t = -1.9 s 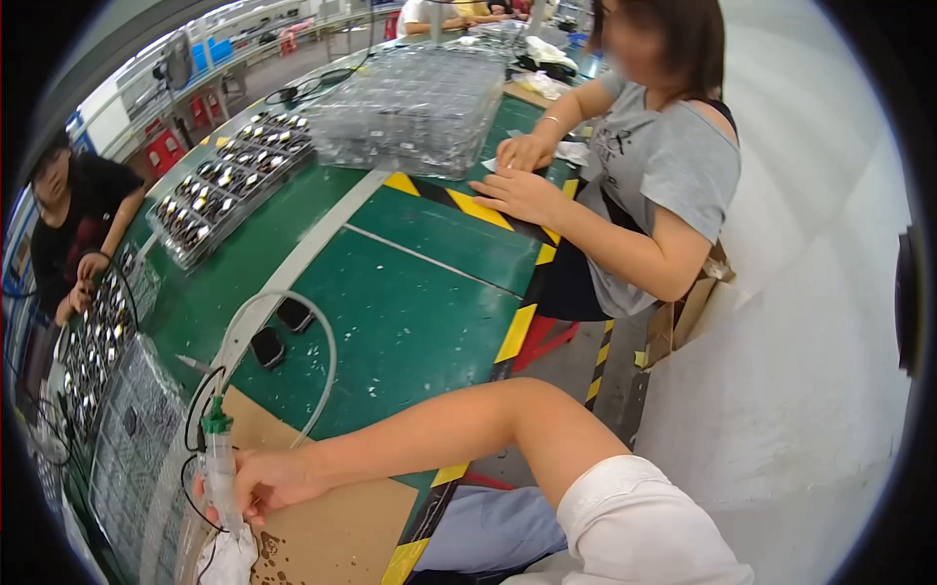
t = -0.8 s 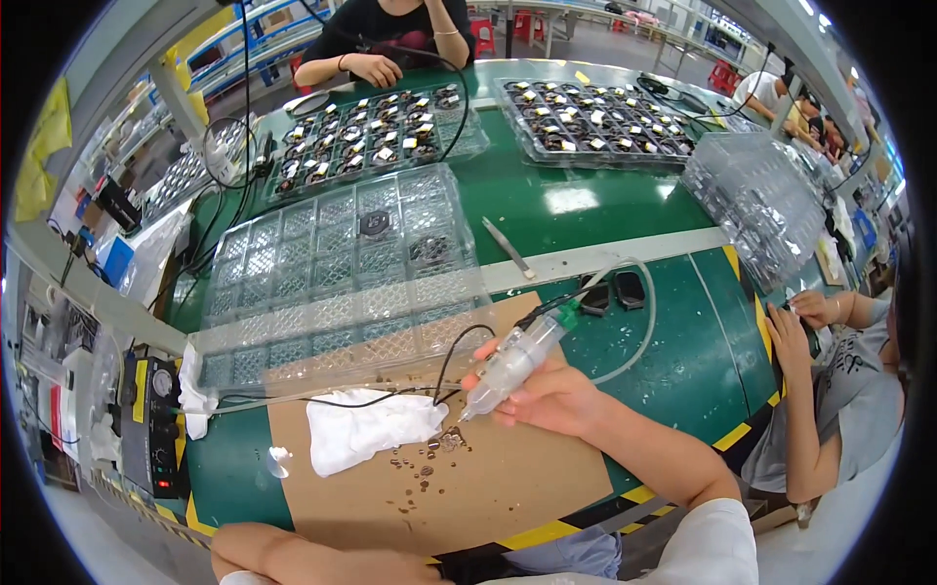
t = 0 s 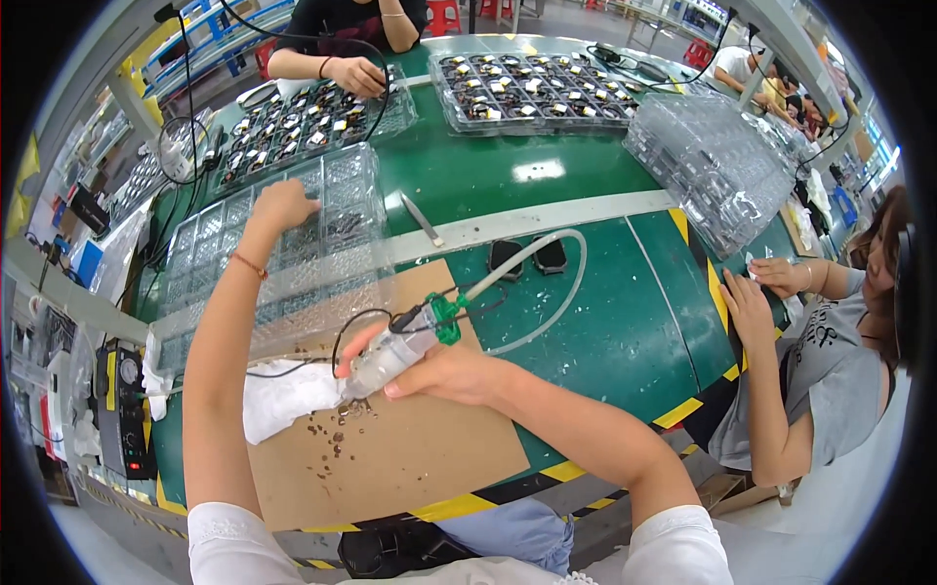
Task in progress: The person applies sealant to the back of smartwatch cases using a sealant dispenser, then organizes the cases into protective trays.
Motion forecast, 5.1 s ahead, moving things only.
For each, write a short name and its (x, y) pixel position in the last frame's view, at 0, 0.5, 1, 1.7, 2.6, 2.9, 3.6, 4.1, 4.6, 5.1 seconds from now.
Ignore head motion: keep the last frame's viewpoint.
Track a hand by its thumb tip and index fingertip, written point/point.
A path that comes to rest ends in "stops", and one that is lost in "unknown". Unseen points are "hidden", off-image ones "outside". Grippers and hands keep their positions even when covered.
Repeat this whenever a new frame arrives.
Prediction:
clear sealant syringe dispenser with green cap: (398, 350) (416, 325) (410, 328) (406, 337) (400, 358) (402, 349) (400, 354) (399, 353) (400, 350) (402, 344)
round black smartwatch case: (286, 229) (277, 248) (408, 439) (413, 443) (410, 473) (415, 465) (423, 464) (407, 461) (411, 461) (421, 464)
left hand: (311, 201)/(290, 196) (270, 256)/(285, 238) (408, 474)/(418, 411) (410, 477)/(418, 414) (403, 483)/(416, 474) (379, 474)/(422, 471) (411, 477)/(413, 462) (389, 452)/(386, 441) (395, 462)/(395, 451) (400, 483)/(410, 479)
right hand: (393, 400)/(351, 359) (404, 372)/(373, 317) (398, 368)/(373, 312) (399, 374)/(370, 315) (392, 402)/(356, 350) (395, 389)/(358, 334) (391, 393)/(356, 357) (394, 394)/(354, 359) (397, 389)/(358, 350) (395, 380)/(358, 341)

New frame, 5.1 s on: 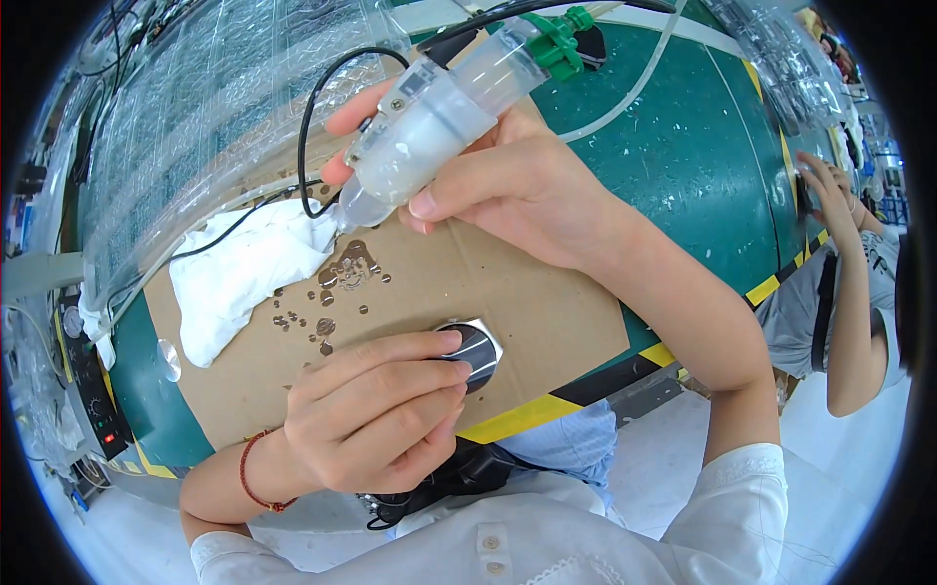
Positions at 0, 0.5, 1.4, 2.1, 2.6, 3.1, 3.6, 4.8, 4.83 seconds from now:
left hand: (435, 391)/(456, 388) (437, 393)/(455, 391) (421, 359)/(450, 329) (428, 375)/(443, 314) (425, 380)/(443, 308) (423, 381)/(442, 306) (424, 382)/(441, 304) (434, 393)/(450, 272) (435, 394)/(451, 273)
right hand: (423, 200)/(343, 131) (421, 209)/(344, 137) (431, 217)/(341, 140) (429, 218)/(341, 123) (435, 207)/(343, 137) (435, 207)/(347, 133) (430, 209)/(343, 116) (411, 201)/(342, 117) (418, 204)/(343, 117)

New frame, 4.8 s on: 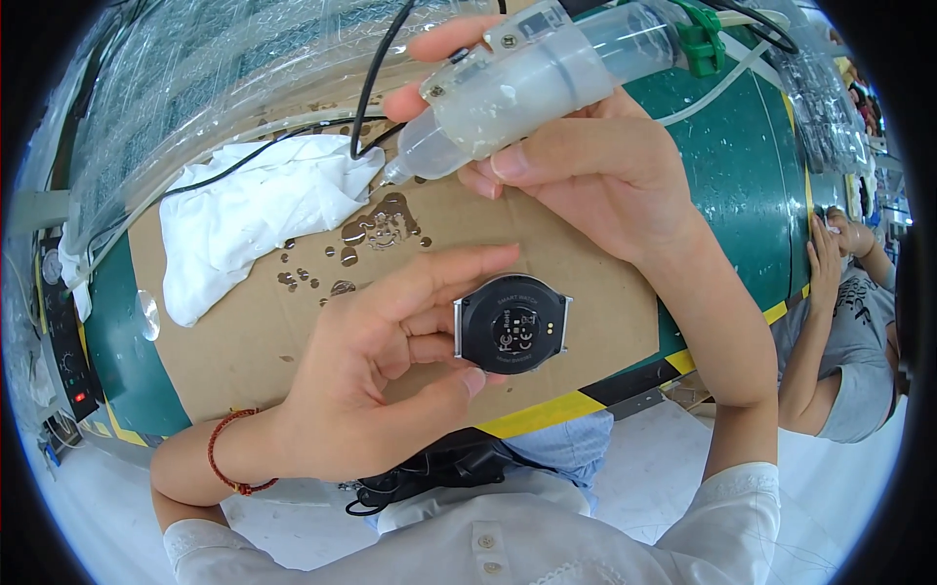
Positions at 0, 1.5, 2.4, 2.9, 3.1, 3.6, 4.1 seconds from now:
clear sealant syringe dispenser with green cap: (530, 83) (516, 71) (480, 55) (466, 62) (470, 61) (470, 81) (456, 138)
round black smartwatch case: (511, 323) (480, 311) (436, 330) (423, 358) (423, 340) (432, 356) (478, 363)
left hand: (470, 381)/(501, 247) (484, 374)/(480, 254) (448, 383)/(434, 260) (447, 408)/(427, 286) (445, 392)/(423, 264) (462, 403)/(448, 297) (474, 378)/(506, 321)
right hand: (504, 157)/(414, 48) (473, 125)/(428, 61) (428, 128)/(383, 69) (421, 135)/(378, 77) (425, 140)/(381, 80) (424, 170)/(381, 84) (408, 228)/(387, 172)

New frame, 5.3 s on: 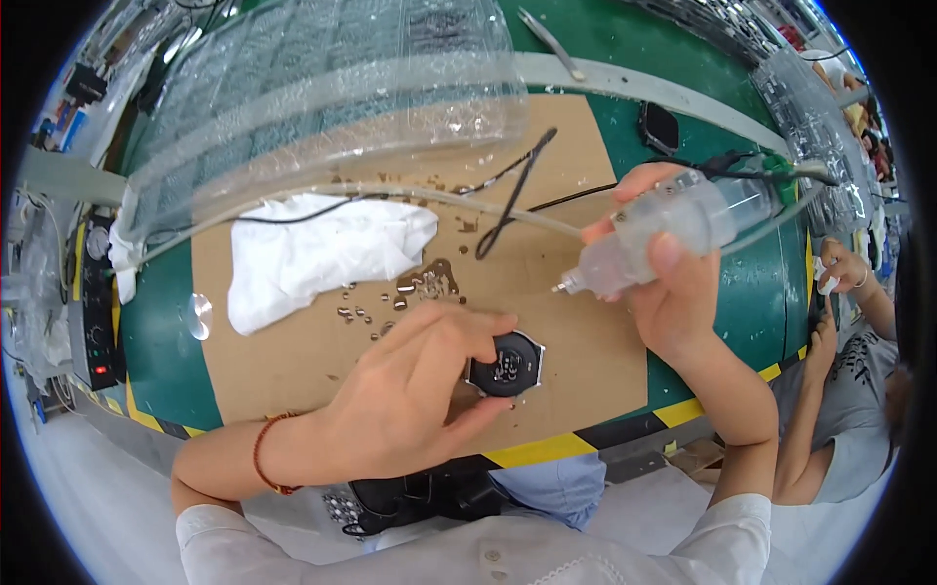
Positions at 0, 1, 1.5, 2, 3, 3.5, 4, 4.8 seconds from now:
clear sealant syringe dispenser with green cap: (674, 230) (630, 317) (634, 329) (640, 321) (644, 288) (642, 287) (657, 280) (612, 277)
round black smartwatch case: (505, 364) (503, 360) (503, 361) (506, 360) (507, 362) (507, 361) (515, 361) (480, 369)
left hand: (496, 402)/(487, 357) (500, 394)/(466, 361) (504, 398)/(465, 364) (498, 395)/(463, 361) (492, 398)/(467, 366) (492, 397)/(467, 364) (496, 398)/(472, 364) (479, 401)/(451, 363)
right hand: (646, 245)/(621, 192) (557, 396)/(580, 268) (559, 427)/(566, 293) (571, 401)/(583, 274) (600, 369)/(592, 256) (583, 376)/(583, 253) (577, 372)/(586, 244) (546, 341)/(558, 314)

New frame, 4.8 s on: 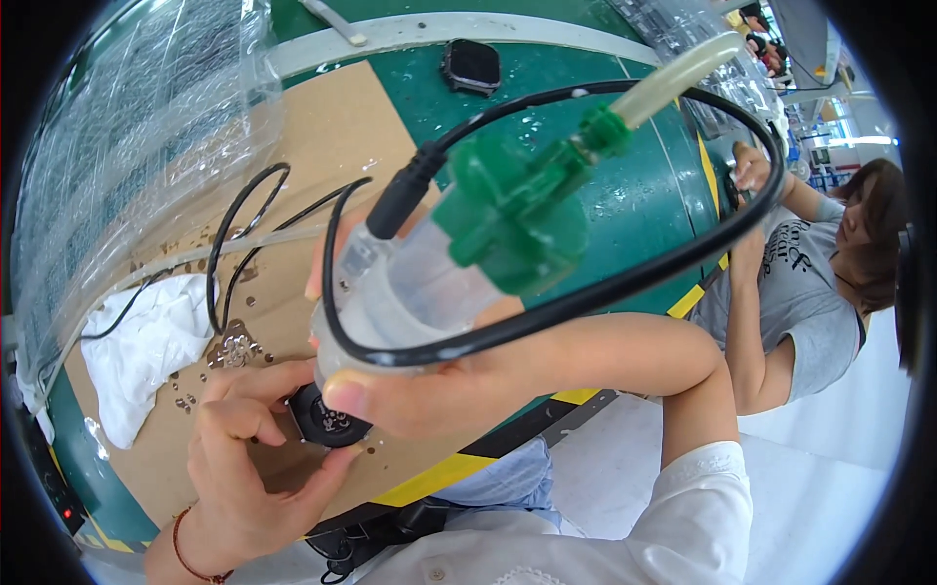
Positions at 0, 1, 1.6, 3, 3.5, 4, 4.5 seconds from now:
clear sealant syringe dispenser with green cap: (425, 278) (446, 258) (338, 119) (373, 199) (375, 211) (350, 210) (321, 204)
round black smartwatch case: (329, 414) (351, 403) (602, 459) (673, 212) stops
clear plastic compartment tray: (146, 146) (146, 146) (146, 146) (146, 146) (107, 109) hidden hidden
left hand: (349, 442)/(285, 425) (365, 440)/(300, 420) (532, 497)/(583, 464) (129, 132)/(155, 9) (146, 234)/(190, 54) unknown
right hand: (346, 395)/(369, 344) (383, 356)/(373, 224) (297, 232)/(304, 234) (327, 300)/(280, 210) (338, 318)/(283, 231) (316, 315)/(265, 233) (299, 305)/(258, 254)

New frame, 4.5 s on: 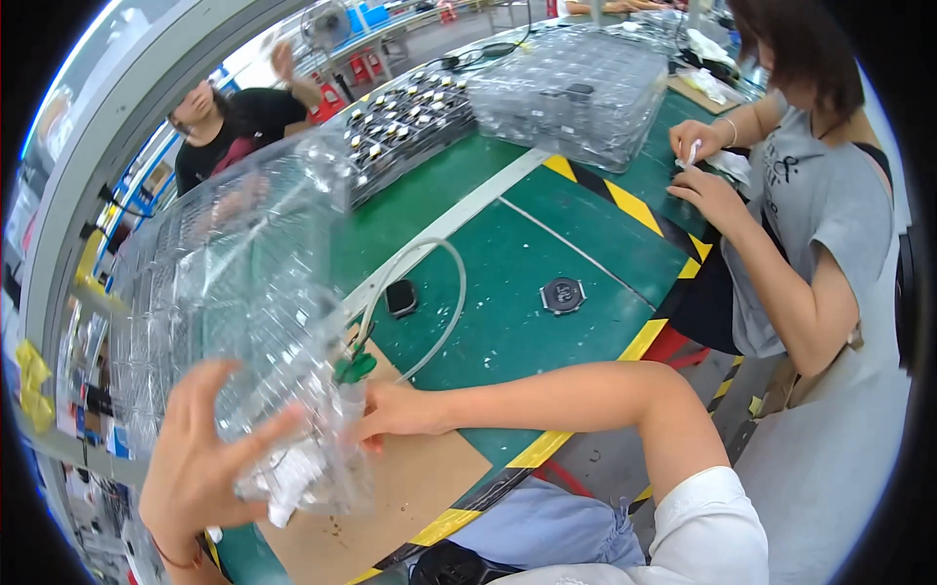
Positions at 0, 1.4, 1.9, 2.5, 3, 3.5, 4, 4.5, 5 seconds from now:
clear plastic compartment tray: (242, 314) (444, 150) (392, 145) (414, 212) stops
round black smartwatch case: (297, 324) (297, 324) (297, 324) (310, 312) (301, 312) (309, 309) (308, 312) (306, 312) (288, 312)
left hand: (264, 500)/(295, 413) (423, 245)/(493, 184) (331, 215)/(331, 201) (310, 328)/(298, 316) (309, 324)/(289, 312) (300, 327)/(316, 306) (297, 327)/(316, 306) (299, 328)/(318, 308) (287, 324)/(293, 303)

